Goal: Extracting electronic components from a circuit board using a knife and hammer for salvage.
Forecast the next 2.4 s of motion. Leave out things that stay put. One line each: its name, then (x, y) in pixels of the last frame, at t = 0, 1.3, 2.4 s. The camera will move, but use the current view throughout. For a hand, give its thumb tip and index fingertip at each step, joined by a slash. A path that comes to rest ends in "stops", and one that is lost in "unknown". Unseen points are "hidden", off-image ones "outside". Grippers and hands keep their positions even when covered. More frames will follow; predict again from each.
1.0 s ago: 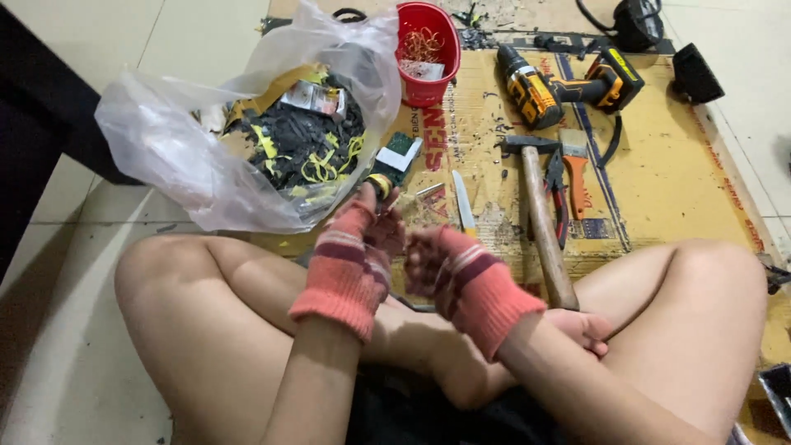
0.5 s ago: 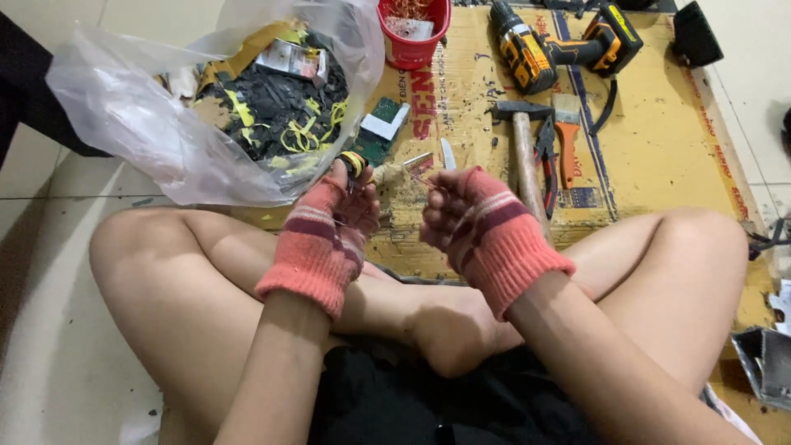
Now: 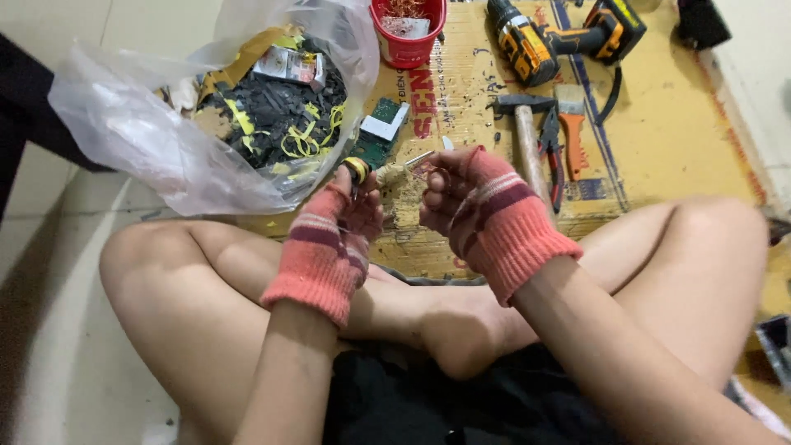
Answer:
small yellow-taped black transformer coil: (355, 169) (389, 172) (451, 186)
thin copper wire strand: (418, 174) (469, 190) hidden
left hand: (341, 166)/(355, 171) (374, 164)/(385, 169) (448, 179)/(441, 175)
right hand: (436, 154)/(431, 162) (506, 153)/(497, 155) (467, 196)/(467, 183)

